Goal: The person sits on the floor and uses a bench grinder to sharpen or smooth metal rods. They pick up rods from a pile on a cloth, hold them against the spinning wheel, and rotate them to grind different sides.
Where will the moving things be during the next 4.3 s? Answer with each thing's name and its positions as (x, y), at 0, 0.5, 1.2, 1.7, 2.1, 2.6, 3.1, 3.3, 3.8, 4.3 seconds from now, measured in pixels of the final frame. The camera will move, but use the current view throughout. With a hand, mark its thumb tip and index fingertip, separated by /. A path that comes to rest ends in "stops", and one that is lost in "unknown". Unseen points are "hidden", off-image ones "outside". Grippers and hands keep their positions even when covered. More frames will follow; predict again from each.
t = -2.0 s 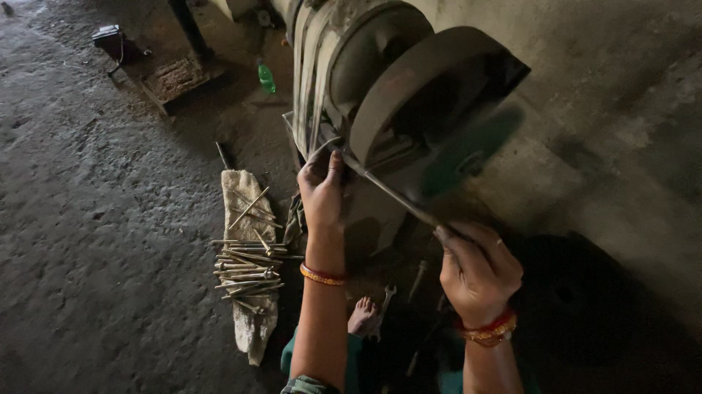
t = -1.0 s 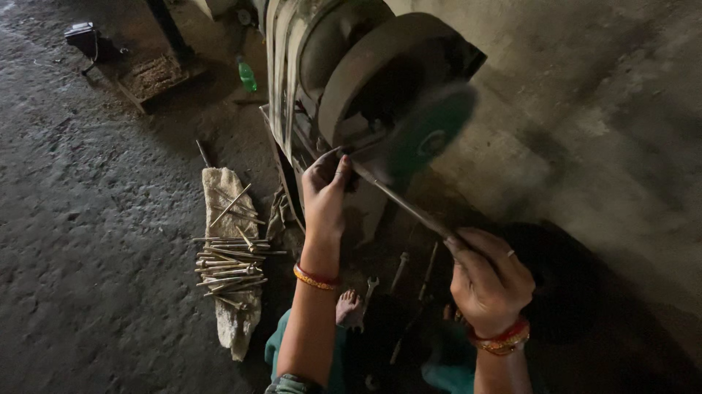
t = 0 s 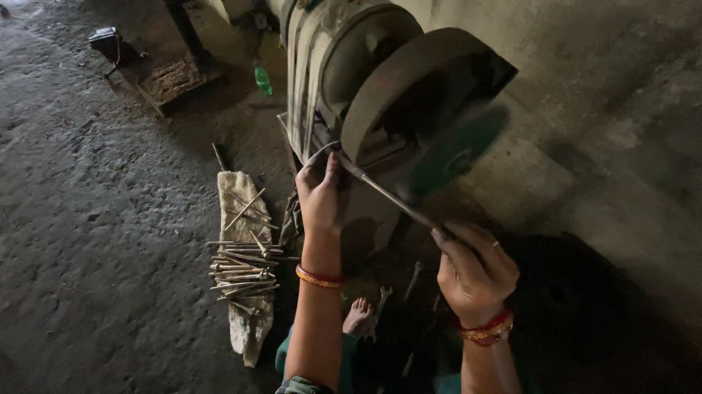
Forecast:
long metal rod: (401, 204) (403, 202) (412, 214) (408, 209) (403, 202) (399, 199) (406, 207) (413, 211) (414, 211) (400, 203)
left hand: (333, 154)/(340, 149) (335, 155)/(343, 148) (347, 151)/(352, 162) (341, 152)/(345, 145) (336, 148)/(342, 144) (330, 147)/(339, 144) (337, 150)/(338, 140) (343, 151)/(344, 143) (344, 153)/(345, 148) (332, 149)/(341, 144)
right hand: (444, 229)/(440, 227) (442, 230)/(441, 229) (440, 238)/(440, 241) (436, 233)/(435, 232) (432, 225)/(433, 231) (432, 221)/(429, 223) (439, 230)/(433, 228) (445, 234)/(440, 233) (449, 232)/(441, 232) (435, 223)/(428, 223)

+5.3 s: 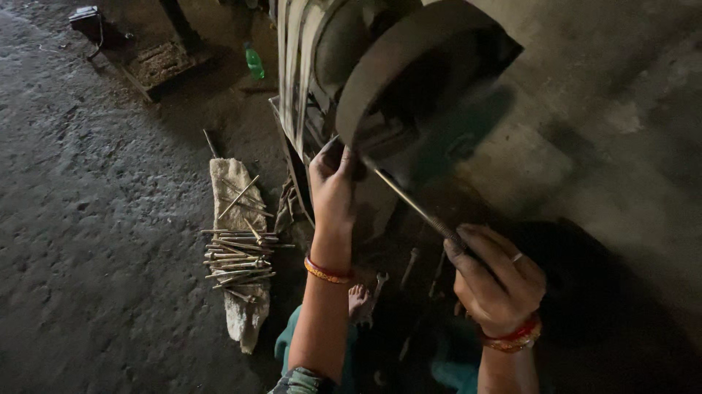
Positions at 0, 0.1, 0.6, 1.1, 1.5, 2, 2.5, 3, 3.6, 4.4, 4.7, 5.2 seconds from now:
long metal rod: (419, 209) (421, 209) (424, 211) (420, 205) (405, 195) (411, 198) (424, 207) (426, 208) (419, 203) (420, 209) (423, 215) (426, 215)
left hand: (350, 143)/(354, 131) (352, 145)/(354, 135) (357, 145)/(362, 153) (346, 146)/(354, 144) (329, 143)/(337, 139) (341, 137)/(349, 137) (356, 142)/(361, 139) (358, 146)/(366, 142) (348, 144)/(356, 135) (352, 150)/(352, 134) (358, 150)/(355, 140) (361, 150)/(363, 140)
right hand: (455, 240)/(451, 238) (455, 239)/(454, 242) (467, 241)/(458, 237) (458, 229)/(452, 231) (447, 218)/(439, 217) (450, 226)/(441, 225) (465, 242)/(454, 239) (468, 239)/(457, 236) (457, 231)/(450, 229) (456, 245)/(467, 232) (460, 252)/(473, 249) (465, 256)/(470, 248)

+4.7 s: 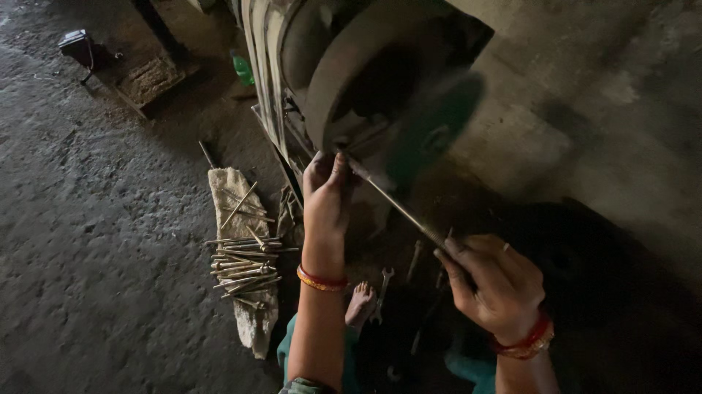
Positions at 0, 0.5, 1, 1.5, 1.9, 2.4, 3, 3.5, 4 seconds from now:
long metal rod: (407, 214) (409, 215) (405, 208) (393, 201) (397, 201) (405, 204) (410, 204) (403, 199) (395, 195)
left hand: (338, 156)/(336, 146) (340, 156)/(343, 145) (335, 155)/(340, 140) (320, 157)/(330, 149) (323, 151)/(334, 142) (336, 152)/(343, 143) (338, 152)/(347, 148) (331, 153)/(339, 152) (325, 155)/(332, 149)
right hand: (444, 250)/(456, 246) (448, 253)/(452, 245) (442, 239)/(448, 236) (428, 226)/(435, 219) (439, 229)/(442, 223) (448, 236)/(453, 231) (454, 230)/(455, 226) (444, 227)/(446, 222) (437, 222)/(439, 221)

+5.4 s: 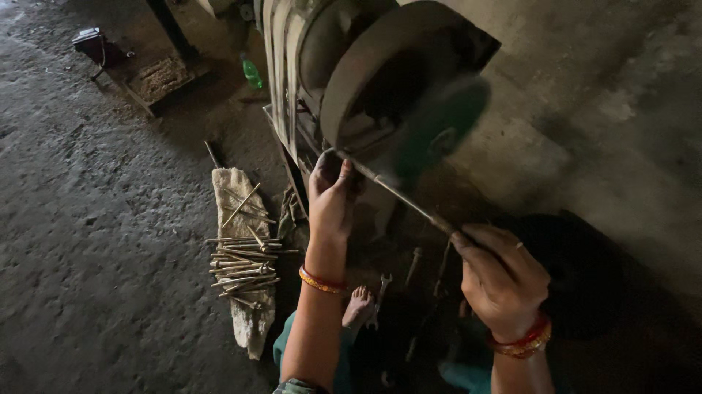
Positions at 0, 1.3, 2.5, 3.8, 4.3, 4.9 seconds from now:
long metal rod: (412, 205) (396, 192) (404, 201) (412, 211) stops
left hand: (347, 159)/(348, 151) (329, 157)/(330, 147) (335, 153)/(337, 136) (351, 155)/(356, 156) (352, 154)/(353, 163) (354, 152)/(358, 157)
right hand: (459, 235)/(461, 239) (442, 217)/(439, 218) (443, 233)/(438, 232) (446, 248)/(442, 241) (444, 249)/(447, 241) (442, 250)/(454, 246)

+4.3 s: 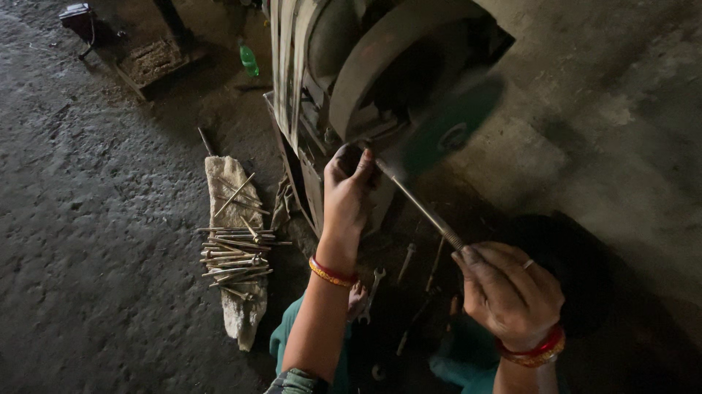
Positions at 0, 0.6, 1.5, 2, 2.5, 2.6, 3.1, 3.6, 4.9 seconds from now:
long metal rod: (429, 216) (429, 215) (429, 212) (426, 209) (413, 199) (412, 199) (406, 193) (409, 196) (429, 212)
left hand: (370, 150)/(370, 159) (372, 148)/(375, 153) (362, 146)/(367, 146) (359, 147)/(365, 138) (344, 144)/(351, 134) (342, 143)/(349, 138) (336, 141)/(345, 137) (341, 142)/(347, 134) (371, 147)/(375, 150)
right hand: (461, 253)/(466, 246) (460, 254)/(472, 251) (463, 246)/(459, 243) (462, 239)/(455, 239) (450, 225)/(445, 226) (446, 223)/(442, 227) (442, 218)/(435, 219) (449, 225)/(437, 223) (466, 248)/(462, 245)

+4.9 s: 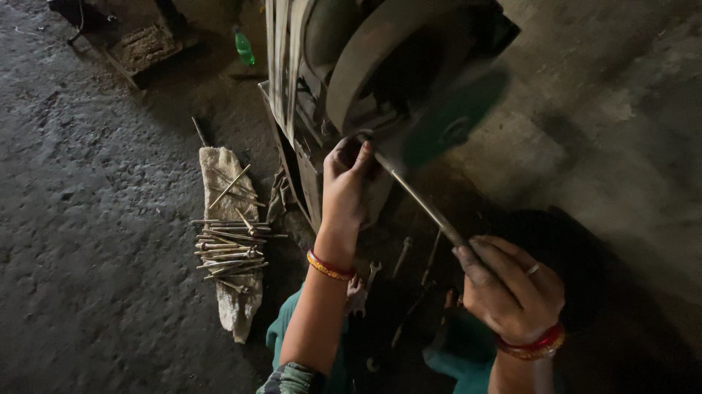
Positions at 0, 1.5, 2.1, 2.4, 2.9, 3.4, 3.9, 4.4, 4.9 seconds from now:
long metal rod: (429, 210) (413, 195) (408, 190) (413, 194) (420, 205) (428, 205) (420, 198) (412, 190) (411, 191)
left hand: (369, 141)/(373, 144) (341, 134)/(350, 130) (335, 133)/(343, 124) (343, 132)/(351, 125) (355, 135)/(362, 130) (363, 140)/(372, 140) (350, 137)/(357, 134) (340, 130)/(351, 136) (341, 132)/(353, 133)
right hand: (466, 248)/(462, 245) (449, 223)/(440, 223) (446, 216)/(437, 216) (451, 226)/(442, 227) (460, 242)/(447, 241) (464, 242)/(457, 240) (456, 231)/(450, 230) (452, 217)/(443, 219) (451, 219)/(441, 220)

